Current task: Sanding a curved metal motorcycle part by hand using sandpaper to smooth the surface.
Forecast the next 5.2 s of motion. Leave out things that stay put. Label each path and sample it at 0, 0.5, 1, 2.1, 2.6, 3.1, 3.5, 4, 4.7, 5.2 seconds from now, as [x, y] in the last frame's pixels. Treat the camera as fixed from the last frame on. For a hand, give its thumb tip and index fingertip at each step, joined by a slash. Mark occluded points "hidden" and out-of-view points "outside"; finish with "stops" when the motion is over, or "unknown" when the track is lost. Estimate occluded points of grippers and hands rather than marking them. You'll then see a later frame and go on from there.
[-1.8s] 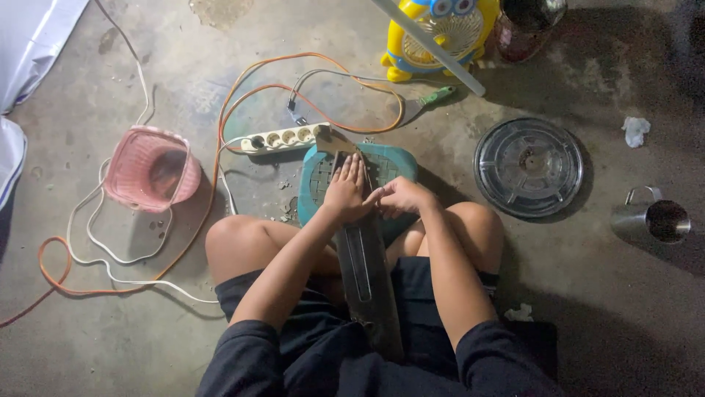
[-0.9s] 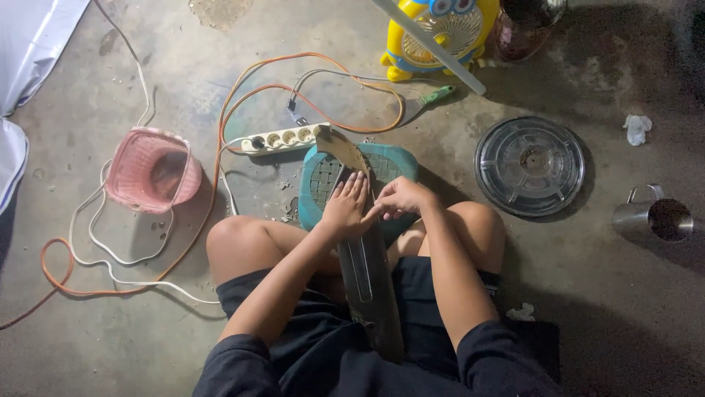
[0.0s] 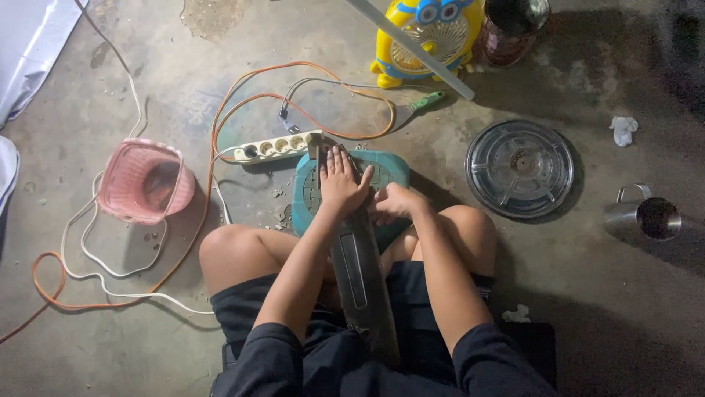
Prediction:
left hand: [373, 166]/[341, 152] [366, 162]/[334, 149] [378, 177]/[344, 154] [366, 165]/[334, 150] [376, 175]/[342, 155] [374, 175]/[341, 154] [365, 171]/[331, 150] [360, 171]/[330, 150] [373, 176]/[347, 155] [376, 176]/[348, 155]

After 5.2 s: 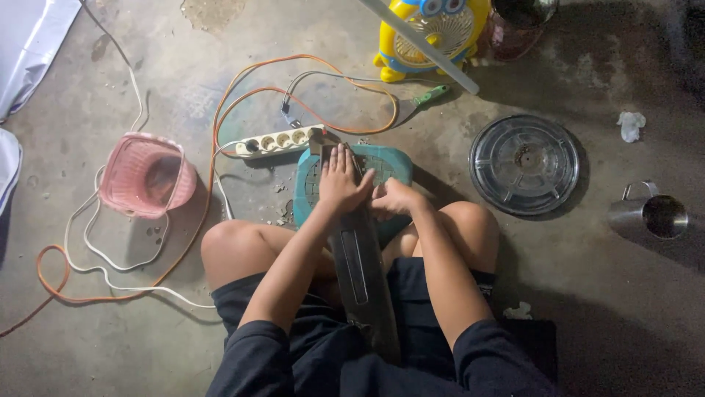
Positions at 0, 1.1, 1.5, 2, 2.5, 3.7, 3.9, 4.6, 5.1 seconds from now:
left hand: [375, 172]/[346, 151] [377, 182]/[350, 155] [360, 166]/[335, 145] [375, 180]/[350, 154] [377, 182]/[349, 153] [368, 175]/[346, 152] [379, 184]/[351, 155] [363, 166]/[340, 144] [372, 176]/[348, 152]

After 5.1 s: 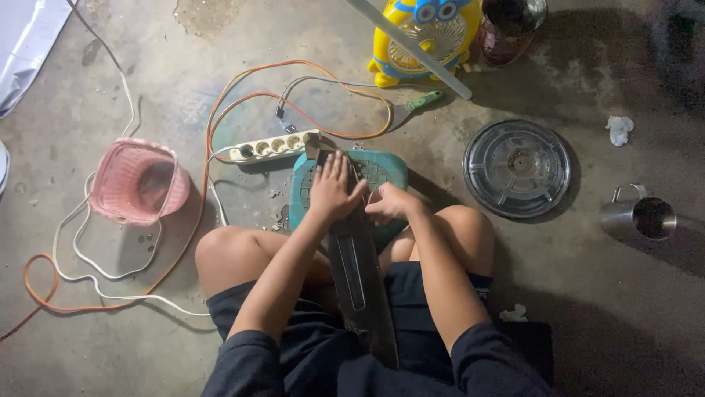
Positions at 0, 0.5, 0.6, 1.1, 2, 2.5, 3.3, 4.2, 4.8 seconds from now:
curved dark metal motorcycle part: [351, 247] [351, 246] [353, 247] [363, 271] [363, 271] [363, 271] [363, 271] [371, 268] [360, 263]
dark piece of sandpaper: [326, 160] [327, 160] [326, 160] [342, 182] [346, 205] [350, 221] [350, 232] [348, 220] [343, 178]
left hand: [367, 181]/[344, 157] [369, 184]/[343, 158] [364, 180]/[343, 157] [385, 215]/[360, 180] [387, 248]/[369, 205] [395, 272]/[374, 222] [394, 286]/[373, 234] [377, 254]/[371, 222] [384, 195]/[360, 173]
right hand: [363, 212]/[370, 213] [362, 212]/[369, 213] [364, 212]/[371, 214] [472, 202]/[487, 208] [487, 256]/[483, 259] [486, 249]/[497, 249] [390, 243]/[391, 234] [381, 253]/[381, 250] [387, 249]/[383, 247]

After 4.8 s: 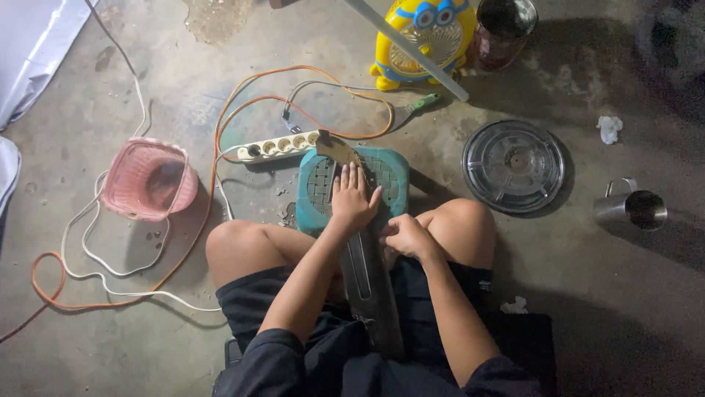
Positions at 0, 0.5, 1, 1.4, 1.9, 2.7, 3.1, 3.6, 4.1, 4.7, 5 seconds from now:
dark piece of sandpaper: [343, 174] [343, 168] [338, 166] [340, 171] [341, 187] [340, 176] [345, 193] [344, 194] [341, 185] [343, 190] [341, 175]
left hand: [382, 189]/[358, 169] [384, 182]/[357, 163] [386, 181]/[353, 160] [384, 189]/[357, 166] [387, 209]/[361, 183] [382, 192]/[356, 170] [388, 219]/[364, 191] [387, 223]/[362, 191] [387, 209]/[360, 181] [386, 216]/[361, 187] [383, 194]/[356, 169]

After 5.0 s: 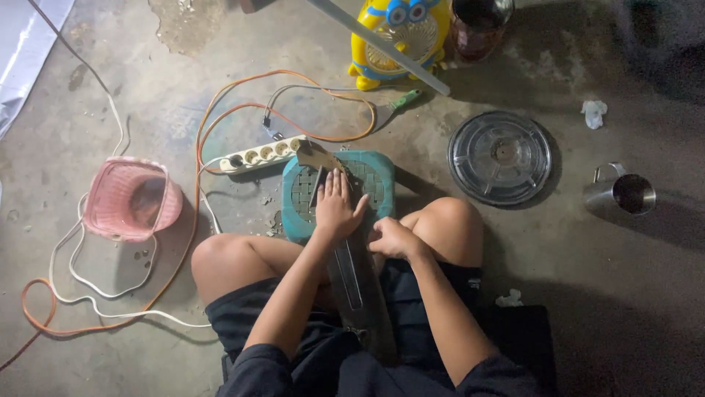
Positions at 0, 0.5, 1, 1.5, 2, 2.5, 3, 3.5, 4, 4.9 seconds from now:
dark piece of sandpaper: [326, 180] [325, 181] [324, 176] [326, 176] [325, 178] [325, 179] [324, 178] [335, 195] [339, 214] [339, 217]
left hand: [369, 196]/[342, 173] [368, 198]/[341, 174] [367, 192]/[341, 169] [368, 192]/[342, 169] [370, 194]/[341, 172] [371, 193]/[342, 173] [370, 193]/[342, 171] [380, 213]/[354, 190] [387, 251]/[361, 211] [381, 248]/[360, 215]
right hand: [367, 249]/[373, 248] [363, 249]/[374, 247] [363, 248]/[372, 246] [365, 247]/[371, 245] [370, 248]/[370, 246] [369, 249]/[373, 247] [370, 248]/[371, 247] [431, 234]/[478, 223] [438, 259]/[484, 254] [374, 231]/[374, 226]

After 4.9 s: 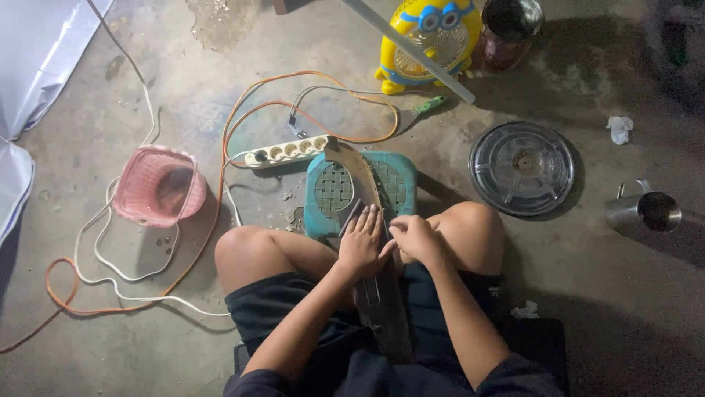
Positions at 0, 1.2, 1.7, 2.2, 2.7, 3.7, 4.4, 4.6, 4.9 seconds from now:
curved dark metal motorcycle part: [378, 254] [366, 246] [364, 246] [367, 250] [365, 249] [369, 247] [375, 248] [371, 249] [368, 252]
dark piece of sandpaper: [358, 213] [349, 181] [347, 177] [349, 178] [346, 177] [351, 185] [359, 189] [355, 184] [353, 180]
left hand: [398, 245]/[378, 212] [391, 199]/[365, 177] [388, 189]/[362, 172] [393, 194]/[364, 174] [394, 196]/[362, 171] [395, 203]/[367, 180] [403, 205]/[373, 182] [405, 203]/[371, 177] [400, 192]/[366, 173]
right hand: [392, 229]/[391, 224] [392, 236]/[387, 237] [392, 236]/[387, 235] [393, 238]/[391, 235] [388, 238]/[385, 237] [391, 238]/[392, 230] [401, 226]/[399, 224] [396, 241]/[397, 230] [390, 243]/[391, 236]

